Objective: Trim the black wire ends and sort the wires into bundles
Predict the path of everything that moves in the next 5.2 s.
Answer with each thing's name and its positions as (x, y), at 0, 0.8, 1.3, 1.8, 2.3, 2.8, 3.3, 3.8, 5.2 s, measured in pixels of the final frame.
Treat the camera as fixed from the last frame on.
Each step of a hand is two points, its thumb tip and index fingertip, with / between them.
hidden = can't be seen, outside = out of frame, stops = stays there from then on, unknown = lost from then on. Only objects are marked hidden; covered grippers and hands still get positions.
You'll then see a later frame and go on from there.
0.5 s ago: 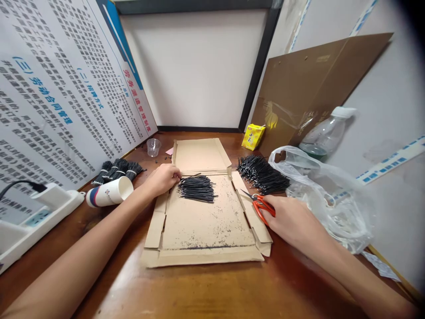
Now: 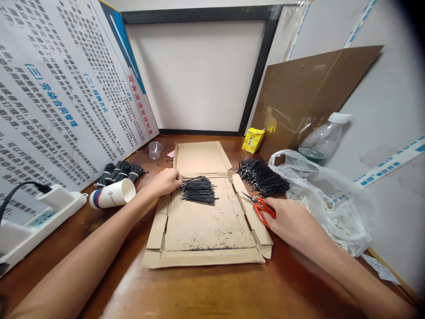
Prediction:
red-handled scissors: (261, 206) (261, 205) (261, 206) (264, 205) (264, 205) (264, 207) (265, 207) (266, 208) (271, 215)
left hand: (185, 181)/(178, 184) (183, 178)/(180, 180) (172, 178)/(183, 170) (164, 176)/(161, 176) (171, 187)/(174, 187) (169, 184)/(172, 180) (174, 181)/(172, 172) (165, 181)/(179, 175) (151, 195)/(150, 190)
right hand: (265, 208)/(269, 218) (263, 209)/(264, 214) (262, 209)/(265, 217) (270, 209)/(277, 219) (268, 210)/(277, 219) (268, 210)/(277, 220) (269, 211)/(277, 220) (269, 212)/(277, 221) (278, 213)/(285, 226)

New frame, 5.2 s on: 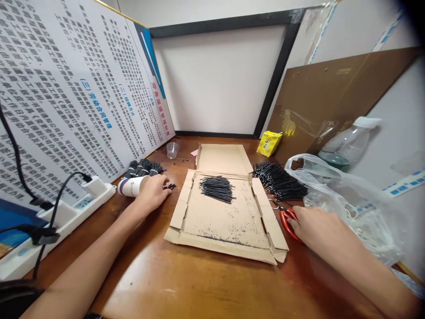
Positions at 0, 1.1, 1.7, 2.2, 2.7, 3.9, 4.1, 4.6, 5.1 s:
red-handled scissors: (286, 216) hidden (323, 235) stops
bunch of black wires with bare tips: (280, 182) (280, 182) (280, 182) (271, 177) (273, 178) (279, 179) (278, 177) stops
left hand: (169, 189)/(168, 185) (179, 152)/(176, 150) (192, 157)/(189, 156) (218, 164)/(220, 166) (217, 167)/(214, 166) (210, 167)/(211, 170) stops

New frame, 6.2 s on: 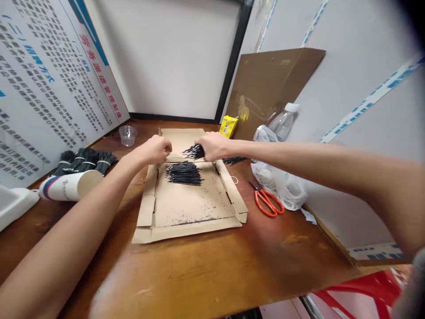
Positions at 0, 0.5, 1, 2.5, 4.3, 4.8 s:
pile of black wires: (184, 174) (184, 174) (184, 174) (196, 169) (198, 158) (197, 161)
bunch of black wires with bare tips: (197, 152) (184, 168) (191, 168) (196, 163) hidden hidden
left hand: (167, 153)/(172, 155) (168, 150)/(175, 149) (179, 176)/(186, 157) (198, 178)/(190, 156) (197, 172)/(192, 146) (195, 166)/(190, 150)
right hand: (207, 158)/(203, 153) (194, 171)/(186, 166) (192, 177)/(181, 163) (183, 150)/(187, 158) unknown

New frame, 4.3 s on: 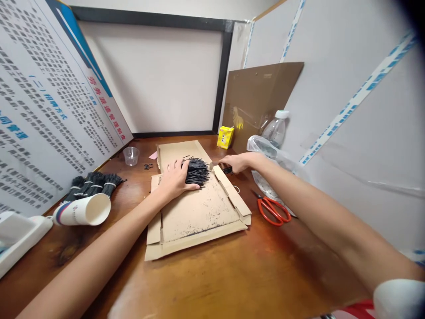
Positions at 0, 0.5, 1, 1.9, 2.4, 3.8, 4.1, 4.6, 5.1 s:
pile of black wires: (197, 173) (196, 175) (196, 178) (188, 179) (192, 176) stops
small handful of black wires: hidden (231, 171) (233, 172) (185, 190) hidden hidden hidden hidden hidden
left hand: (198, 185)/(192, 160) (196, 180)/(191, 164) (196, 178)/(190, 165) (185, 204)/(183, 182) (200, 197)/(201, 188) (207, 197)/(207, 199) (178, 177)/(187, 177) (185, 201)/(186, 200) (199, 190)/(198, 185)

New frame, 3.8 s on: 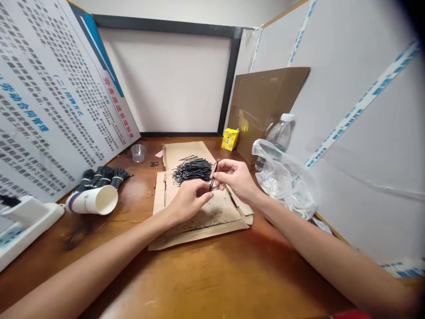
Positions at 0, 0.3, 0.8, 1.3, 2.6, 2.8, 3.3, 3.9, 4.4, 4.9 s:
red-handled scissors: (274, 210) (274, 210) (274, 210) (274, 210) (274, 210) (274, 210) (274, 210) (269, 208) (266, 207) (233, 174)
left hand: (210, 194)/(209, 196) (183, 173)/(191, 174) (188, 197)/(189, 196) (202, 186)/(201, 182) (208, 202)/(208, 208) (198, 199)/(202, 202) (191, 194)/(193, 191) (197, 191)/(197, 185) (200, 192)/(200, 193) (192, 192)/(194, 190)
right hand: (212, 176)/(215, 176) (200, 190)/(198, 195) (239, 182)/(231, 181) (216, 181)/(221, 192) (209, 193)/(202, 197) (206, 194)/(205, 199) (251, 171)/(247, 174) (219, 185)/(218, 187) (266, 217)/(266, 213) (233, 174)/(227, 170)

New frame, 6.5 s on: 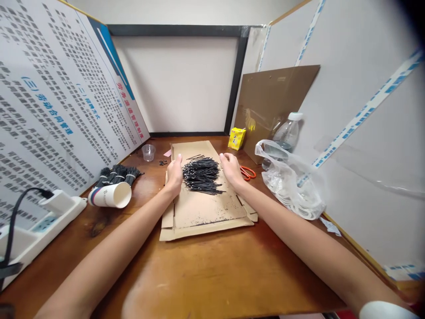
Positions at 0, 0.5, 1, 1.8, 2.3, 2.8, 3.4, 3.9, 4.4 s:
left hand: (179, 154)/(182, 160) (183, 153)/(187, 158) (190, 153)/(194, 162) (203, 159)/(201, 162) (202, 160)/(200, 163) (205, 190)/(203, 172) (201, 176)/(200, 178) (200, 176)/(202, 179) (197, 175)/(203, 178)
right hand: (221, 154)/(221, 155) (213, 150)/(209, 158) unknown

